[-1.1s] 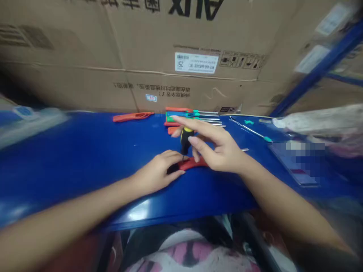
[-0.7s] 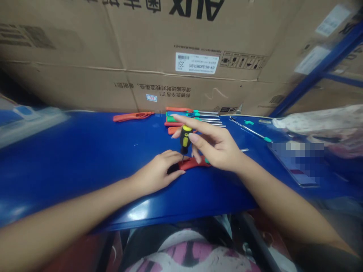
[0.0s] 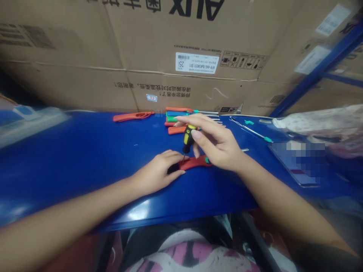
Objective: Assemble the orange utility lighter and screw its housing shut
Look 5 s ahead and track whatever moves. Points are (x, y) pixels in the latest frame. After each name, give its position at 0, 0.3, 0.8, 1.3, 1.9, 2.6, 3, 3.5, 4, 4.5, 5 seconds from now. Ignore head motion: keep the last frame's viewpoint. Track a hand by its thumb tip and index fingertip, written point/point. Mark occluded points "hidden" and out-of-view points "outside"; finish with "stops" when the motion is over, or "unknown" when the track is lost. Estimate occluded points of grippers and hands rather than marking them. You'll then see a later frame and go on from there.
black and yellow screwdriver: (188, 140) (188, 141) (191, 141) (190, 143) (193, 141) (192, 138) (258, 97) (243, 126) (237, 125) stops
orange utility lighter: (197, 162) (196, 162) (196, 162) (194, 164) (198, 162) (195, 162) (198, 159) (197, 157) (190, 154) (187, 114) (186, 111)
left hand: (185, 170)/(190, 160) (185, 170)/(190, 160) (185, 170)/(190, 162) (186, 170)/(189, 164) (186, 171)/(191, 159) (186, 172)/(190, 161) (180, 170)/(188, 155) (183, 166)/(185, 157) (179, 161)/(177, 156) (178, 117)/(173, 115) (178, 112)/(179, 108)
right hand: (193, 136)/(176, 125) (183, 144)/(179, 132) (185, 144)/(175, 132) (182, 148)/(175, 140) (185, 142)/(181, 136) (177, 147)/(176, 131) (248, 96)/(255, 96) (245, 135)/(240, 129) (234, 130)/(236, 127) stops

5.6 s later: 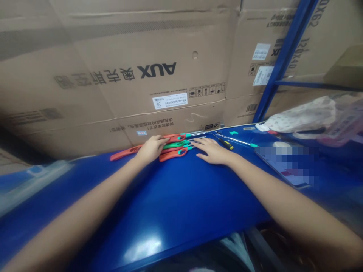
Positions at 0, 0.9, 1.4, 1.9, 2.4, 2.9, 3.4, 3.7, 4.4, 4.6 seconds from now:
orange lighter housing half: (125, 154) (126, 152) (127, 151) (144, 164) (178, 187) (176, 183) (185, 185) (183, 194) (179, 188) (178, 188)
orange lighter housing half: (125, 153) (126, 151) (127, 150) (144, 163) (177, 184) (174, 180) (173, 176) (173, 176) (173, 174) (173, 173)
left hand: (165, 143)/(170, 140) (152, 141)/(153, 136) (122, 158)/(123, 156) (139, 180)/(139, 181) (175, 191)/(174, 180) (174, 188)/(172, 182) (169, 181)/(167, 176) (171, 183)/(171, 176) (171, 185)/(172, 183) (172, 187)/(174, 180)
right hand: (197, 155)/(191, 144) (196, 154)/(189, 146) (192, 156)/(195, 158) (186, 162)/(181, 154) (187, 192)/(191, 179) (185, 182)/(187, 182) (193, 171)/(198, 173) (191, 184)/(194, 177) (190, 180)/(189, 179) (189, 179)/(187, 178)

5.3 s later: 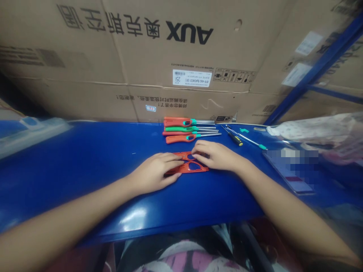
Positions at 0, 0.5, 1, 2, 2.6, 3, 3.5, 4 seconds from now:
metal lighter tube with wires and teal tip: (249, 140) (241, 129) (245, 125) (204, 157) (204, 166) stops
left hand: (180, 174)/(186, 165) (178, 173)/(185, 166) (176, 171)/(183, 165) (179, 161)/(180, 157) (178, 164)/(184, 163) stops
right hand: (195, 156)/(194, 157) (243, 132)/(240, 129) (245, 133)/(244, 131) (204, 159)/(203, 159) (207, 167)/(206, 169) (206, 166)/(206, 169) (205, 166)/(206, 169) (202, 167)/(208, 171)

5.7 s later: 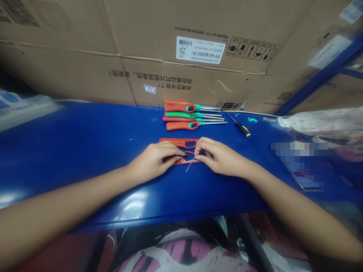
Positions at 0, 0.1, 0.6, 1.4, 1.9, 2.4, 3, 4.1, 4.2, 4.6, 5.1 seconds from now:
left hand: (180, 157)/(187, 157) (180, 157)/(187, 157) (180, 157)/(186, 157) (180, 158)/(186, 158) (180, 157)/(185, 157) (181, 157)/(187, 157) (177, 158)/(186, 153) (176, 164)/(176, 162) (176, 165)/(177, 162) (176, 166)/(176, 165) (180, 166)/(188, 160)

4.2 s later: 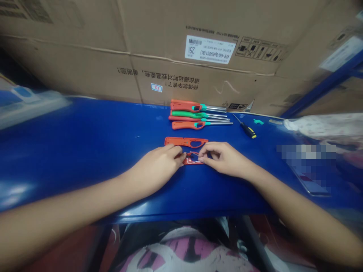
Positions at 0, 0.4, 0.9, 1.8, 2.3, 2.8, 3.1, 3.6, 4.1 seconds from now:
left hand: (181, 164)/(182, 161) (182, 165)/(181, 163) (185, 165)/(193, 159) (184, 165)/(195, 164) (183, 164)/(193, 165) (183, 165)/(194, 166) (182, 164)/(198, 165) stops
right hand: (201, 159)/(200, 161) (200, 160)/(201, 161) (199, 157)/(197, 160) (203, 163)/(203, 165) (201, 162)/(200, 165) (201, 164)/(201, 166) (202, 163)/(201, 166) (205, 162)/(204, 166) (215, 164)/(209, 161)

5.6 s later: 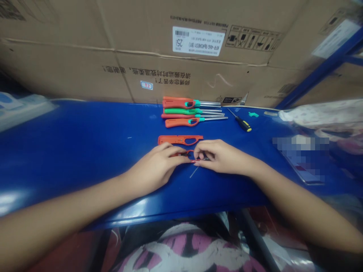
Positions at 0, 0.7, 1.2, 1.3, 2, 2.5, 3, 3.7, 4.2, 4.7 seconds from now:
metal lighter tube with wires and teal tip: (206, 159) (205, 160) (206, 158) (205, 158) (219, 154) stops
small teal plastic trigger: (253, 114) (253, 114) (253, 114) (253, 114) (253, 114) (254, 117) (255, 119) (209, 142) (210, 147) (205, 149)
left hand: (176, 162)/(191, 162) (179, 162)/(192, 163) (180, 163)/(191, 162) (180, 162)/(191, 161) (178, 161)/(190, 160) (175, 160)/(189, 160) (174, 161)/(189, 160) (177, 161)/(189, 157) (178, 160)/(184, 156) (178, 159)/(183, 155)
right hand: (196, 165)/(198, 162) (198, 163)/(194, 165) (196, 162)/(197, 163) (197, 162)/(197, 163) (219, 123)/(216, 126) (251, 122)/(245, 114) (252, 121)/(249, 118) (202, 139)/(207, 138) (214, 147)/(210, 143) (209, 147)/(207, 147)

